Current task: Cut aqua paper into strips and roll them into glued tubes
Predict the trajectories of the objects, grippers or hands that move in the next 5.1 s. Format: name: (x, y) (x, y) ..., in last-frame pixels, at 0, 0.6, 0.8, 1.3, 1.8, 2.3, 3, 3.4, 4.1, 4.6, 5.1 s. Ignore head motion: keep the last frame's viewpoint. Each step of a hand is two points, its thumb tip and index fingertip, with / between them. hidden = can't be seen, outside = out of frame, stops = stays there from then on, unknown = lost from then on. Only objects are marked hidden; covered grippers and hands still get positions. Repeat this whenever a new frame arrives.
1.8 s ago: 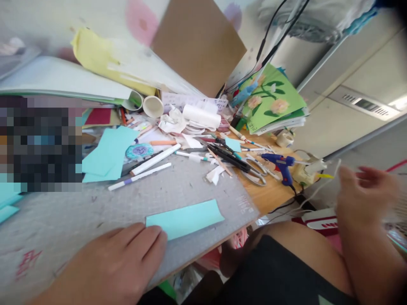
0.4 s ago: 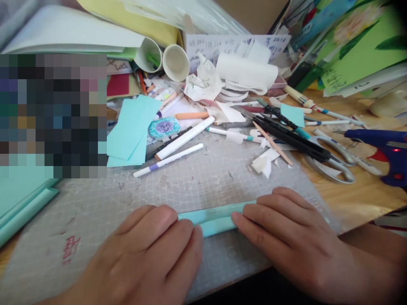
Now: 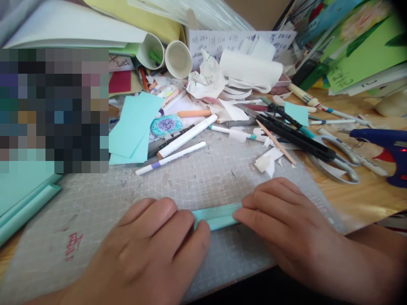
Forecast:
aqua paper strip / tube: (224, 216) (222, 215) (221, 214) (223, 214) (225, 212) (226, 210) (230, 206) (234, 205) (232, 202) (223, 197) (223, 197)
left hand: (196, 242)/(205, 228) (207, 264)/(222, 249) (222, 274)/(234, 260) (216, 279)/(234, 257) (220, 281)/(232, 254) (220, 280)/(231, 250) (208, 266)/(222, 239) (208, 256)/(224, 227) (207, 211)/(222, 211) (204, 197)/(211, 200) (198, 198)/(209, 198)
right hand: (251, 219)/(233, 220) (250, 219)/(234, 216) (249, 223)/(233, 217) (262, 234)/(237, 218) (262, 235)/(237, 216) (257, 236)/(233, 212) (263, 205)/(252, 198) (267, 210)/(254, 193) (258, 199)/(248, 199) (257, 197)/(241, 195) (251, 193)/(239, 191)

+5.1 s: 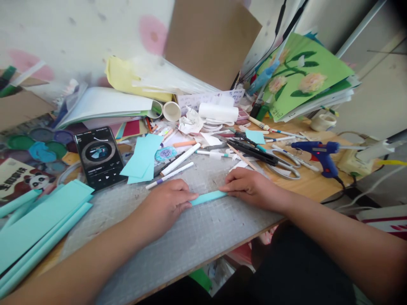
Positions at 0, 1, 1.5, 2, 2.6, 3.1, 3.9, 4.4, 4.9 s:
aqua paper strip / tube: (207, 197) (209, 196) (206, 196) (204, 191) (197, 182) (195, 191) (192, 201) stops
left hand: (190, 199)/(199, 201) (197, 202)/(201, 198) (191, 201)/(197, 199) (192, 199)/(199, 191) (176, 188)/(181, 181) (179, 198)/(186, 194) (186, 202)/(188, 202) (188, 199)/(189, 200) (190, 203)/(188, 206)
right hand: (226, 192)/(219, 193) (228, 188)/(221, 190) (226, 189)/(220, 192) (227, 183)/(218, 183) (223, 180)/(213, 175) (211, 188)/(204, 186) (204, 200)/(198, 208) (205, 199)/(204, 208) (193, 202)/(191, 201)

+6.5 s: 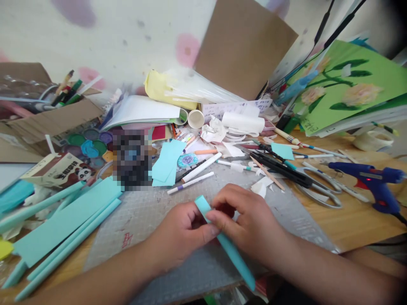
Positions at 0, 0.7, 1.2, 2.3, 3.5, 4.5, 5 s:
aqua paper strip / tube: (224, 240) (217, 249) (214, 259) (208, 230) (209, 216) (209, 213) (216, 215)
right hand: (211, 213)/(216, 218) (214, 204)/(211, 203) (211, 199)/(214, 212) (214, 198)/(213, 199) (208, 210)/(204, 203) (210, 221)/(210, 237) (223, 224)/(219, 234)

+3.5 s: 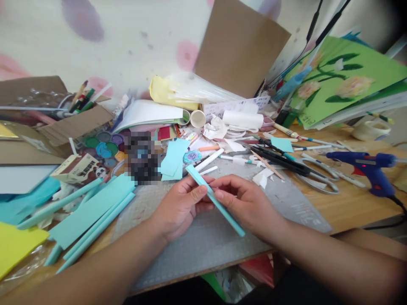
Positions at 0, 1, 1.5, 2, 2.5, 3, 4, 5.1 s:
aqua paper strip / tube: (215, 199) (215, 197) (220, 199) (231, 198) (246, 237) outside (246, 298) (54, 213)
left hand: (214, 186)/(212, 182) (210, 185)/(207, 183) (210, 189)/(205, 186) (220, 204)/(215, 194) (236, 244)/(220, 257) outside/(253, 293) (235, 278)/(252, 293) (74, 233)/(82, 219)
right hand: (214, 194)/(210, 189) (216, 204)/(217, 219) (228, 205)/(225, 217) (238, 205)/(237, 210) (256, 237)/(253, 234) outside (243, 237)/(241, 252) (301, 172)/(322, 196)

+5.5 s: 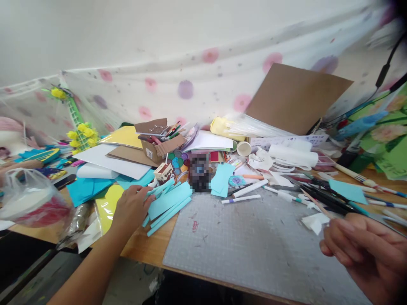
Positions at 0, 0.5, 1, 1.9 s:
left hand: (154, 195)/(152, 188) (162, 198)/(161, 189) (162, 194)/(160, 188) (170, 208)/(168, 202)

